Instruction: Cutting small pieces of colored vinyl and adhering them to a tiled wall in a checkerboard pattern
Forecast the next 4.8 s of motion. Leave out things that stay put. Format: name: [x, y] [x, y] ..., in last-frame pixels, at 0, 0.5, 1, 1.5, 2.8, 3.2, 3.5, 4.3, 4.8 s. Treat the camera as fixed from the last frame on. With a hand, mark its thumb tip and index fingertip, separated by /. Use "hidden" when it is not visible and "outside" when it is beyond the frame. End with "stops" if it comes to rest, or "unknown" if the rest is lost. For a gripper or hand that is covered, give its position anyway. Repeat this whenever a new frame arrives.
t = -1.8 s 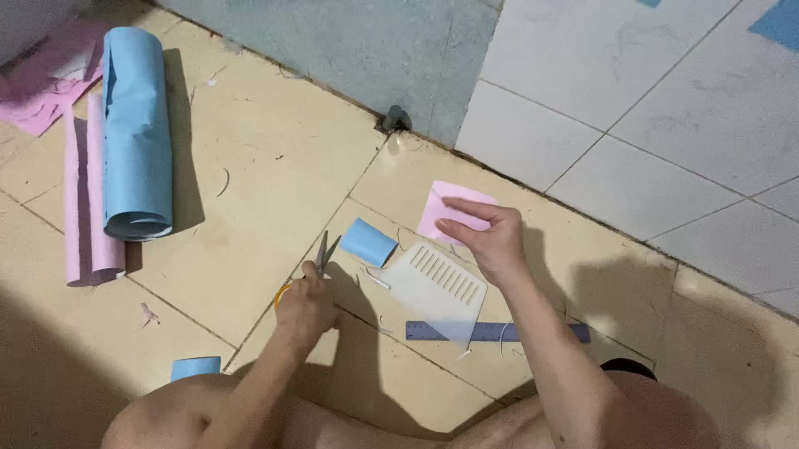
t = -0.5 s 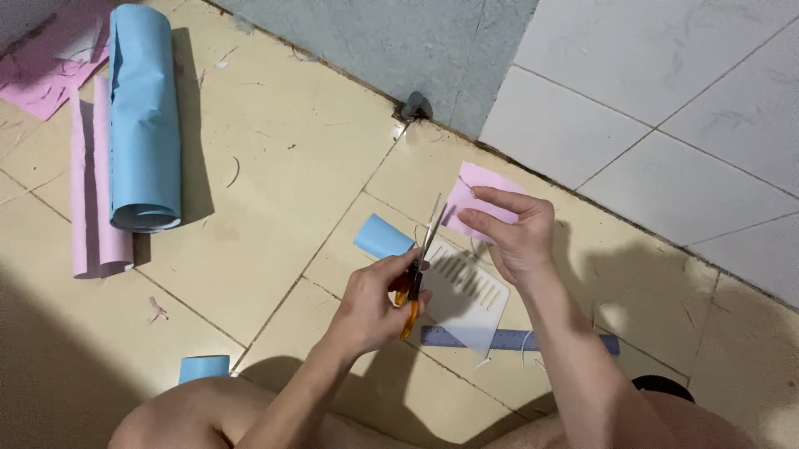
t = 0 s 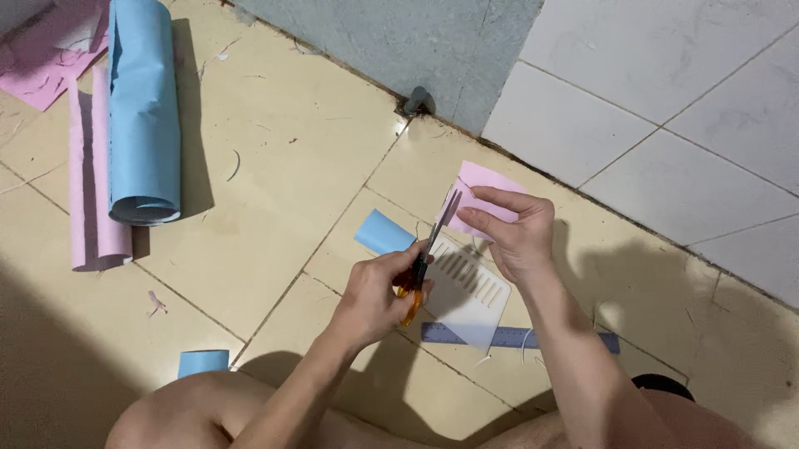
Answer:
orange-handled scissors: [419, 263] [419, 263] [418, 260] [417, 259] [416, 255] [416, 252] [416, 252] [415, 251] [411, 242]
small pink vinyl square: [479, 201] [480, 202] [479, 203] [476, 206] [472, 209] [471, 210] [469, 212] [466, 217] [459, 220]
left hand: [431, 293]/[424, 246] [427, 288]/[421, 243] [426, 287]/[419, 240] [425, 282]/[420, 235] [424, 280]/[418, 229] [423, 275]/[417, 225] [426, 275]/[417, 222] [426, 271]/[419, 220] [428, 259]/[412, 207]
right hand: [458, 219]/[479, 190] [459, 219]/[480, 191] [455, 219]/[476, 194] [452, 223]/[473, 197] [437, 229]/[457, 206] [448, 213]/[467, 193] [451, 211]/[469, 194] [445, 215]/[460, 200] [439, 222]/[451, 205]

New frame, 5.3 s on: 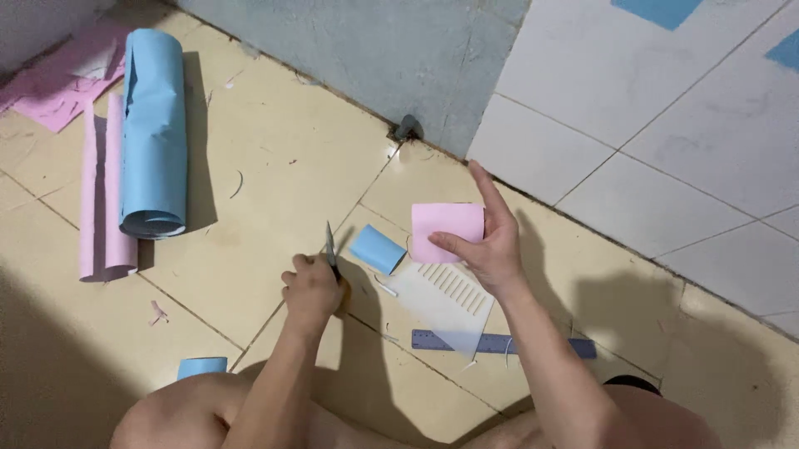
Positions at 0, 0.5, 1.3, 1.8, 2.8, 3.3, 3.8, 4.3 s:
small pink vinyl square: [447, 232] [428, 223] [445, 182] [496, 250] [505, 296] [508, 306] [502, 305] [470, 224]
left hand: [341, 284]/[322, 266] [418, 241]/[415, 230] [488, 218]/[492, 212] [526, 200]/[516, 200] [534, 257]/[552, 256] [522, 267]/[538, 261] [511, 268]/[535, 262] [484, 266]/[477, 244]
right hand: [430, 237]/[480, 156] [447, 223]/[494, 162] [472, 185]/[494, 149] [511, 198]/[507, 164] [528, 240]/[499, 194] [537, 247]/[500, 197] [529, 248]/[493, 191] [486, 238]/[485, 189]

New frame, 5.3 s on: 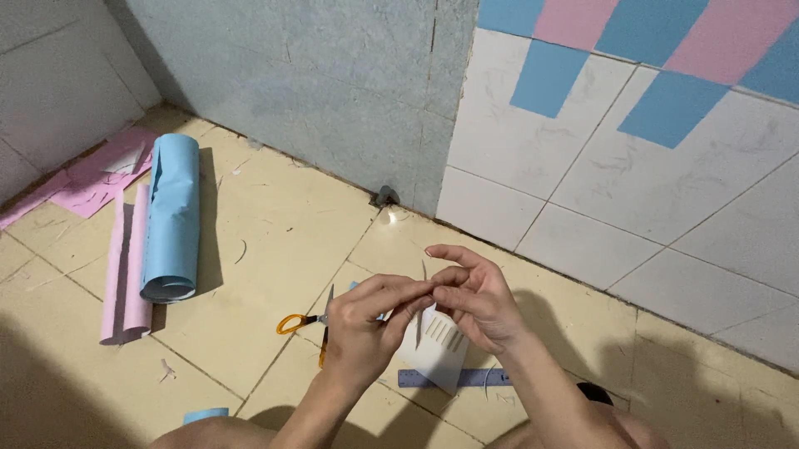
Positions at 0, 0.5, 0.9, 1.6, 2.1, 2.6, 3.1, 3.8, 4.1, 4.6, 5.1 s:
small pink vinyl square: [422, 308] [422, 319] [424, 323] [432, 341] [436, 346] [434, 350] [435, 357] [429, 361] [432, 365] [424, 340] [432, 326]
left hand: [422, 300]/[429, 286] [425, 307]/[428, 296] [426, 306]/[427, 300] [432, 318]/[432, 311] [435, 324]/[435, 318] [430, 328]/[435, 322] [447, 344]/[424, 264] [458, 362]/[436, 290] [459, 361]/[436, 298] [435, 325]/[408, 287] [422, 332]/[435, 293]
right hand: [440, 291]/[431, 250] [442, 299]/[427, 256] [446, 297]/[433, 249] [449, 307]/[434, 259] [458, 319]/[439, 263] [457, 324]/[439, 260] [457, 347]/[443, 266] [460, 370]/[447, 280] [465, 372]/[453, 282] [447, 326]/[450, 282] [429, 325]/[447, 311]

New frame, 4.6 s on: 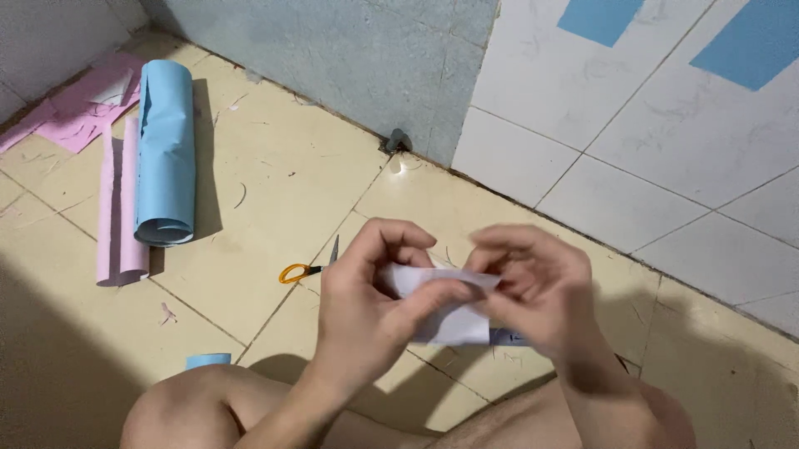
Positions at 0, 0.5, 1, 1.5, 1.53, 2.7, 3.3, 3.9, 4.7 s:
small pink vinyl square: [446, 306] [456, 291] [471, 343] [477, 359] [477, 358] [476, 364] stops
left hand: [461, 291]/[431, 246] [445, 299]/[464, 255] [475, 324]/[475, 305] [475, 334]/[470, 323] [476, 335]/[470, 324] [471, 336]/[476, 328] [471, 335]/[475, 330] [474, 336]/[475, 330] [465, 328]/[470, 322]
right hand: [470, 290]/[477, 241] [450, 288]/[472, 274] [498, 313]/[495, 256] [490, 323]/[494, 239] [490, 323]/[495, 238] [488, 323]/[501, 236] [488, 324]/[500, 239] [487, 323]/[497, 241] [487, 326]/[490, 238]

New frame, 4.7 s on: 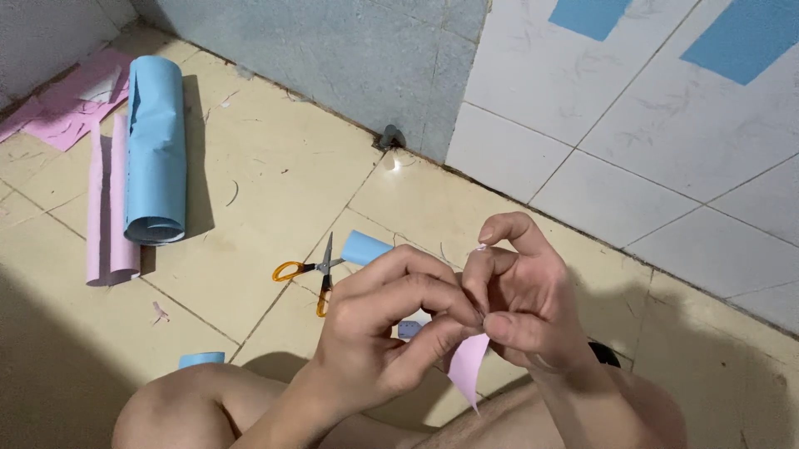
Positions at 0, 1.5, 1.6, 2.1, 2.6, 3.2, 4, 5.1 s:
small pink vinyl square: [468, 362] [464, 355] [462, 355] [458, 354] [459, 354] [459, 351] [433, 348] [446, 281]
left hand: [462, 325]/[467, 318] [464, 332]/[471, 321] [462, 332]/[475, 320] [455, 327]/[465, 326] [457, 327]/[466, 326] [454, 326]/[464, 325] [418, 315]/[416, 315] [427, 269]/[403, 240]
right hand: [484, 322]/[486, 235] [488, 321]/[489, 242] [484, 322]/[482, 242] [482, 319]/[473, 245] [485, 319]/[468, 243] [481, 320]/[469, 246] [444, 319]/[418, 243] [458, 279]/[465, 210]

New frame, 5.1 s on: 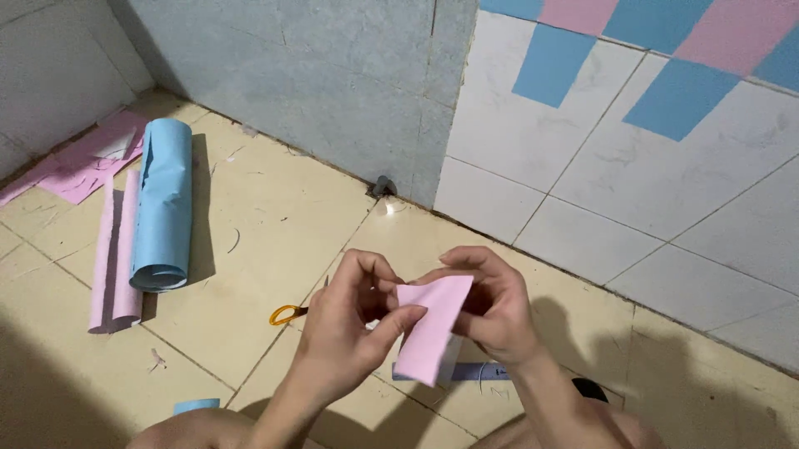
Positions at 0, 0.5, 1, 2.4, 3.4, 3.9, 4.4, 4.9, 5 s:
small pink vinyl square: [432, 324] [410, 288] [376, 281] [410, 320] [421, 295] [412, 298] [414, 295] [431, 289] [433, 286]
white backing paper: hidden hidden [415, 365] [379, 394] stops
left hand: [415, 313]/[392, 287] [380, 283]/[351, 268] [344, 284]/[305, 229] [366, 310]/[385, 318] [391, 311]/[401, 263] [393, 322]/[393, 254] [390, 316]/[388, 250] [372, 328]/[357, 227] [359, 313]/[341, 227]
right hand: [442, 322]/[447, 259] [440, 292]/[440, 240] [429, 348]/[429, 306] [466, 271]/[423, 240] [459, 270]/[458, 249] [420, 336]/[444, 263] [451, 297]/[472, 236] [469, 290]/[487, 233] [468, 288]/[486, 231]

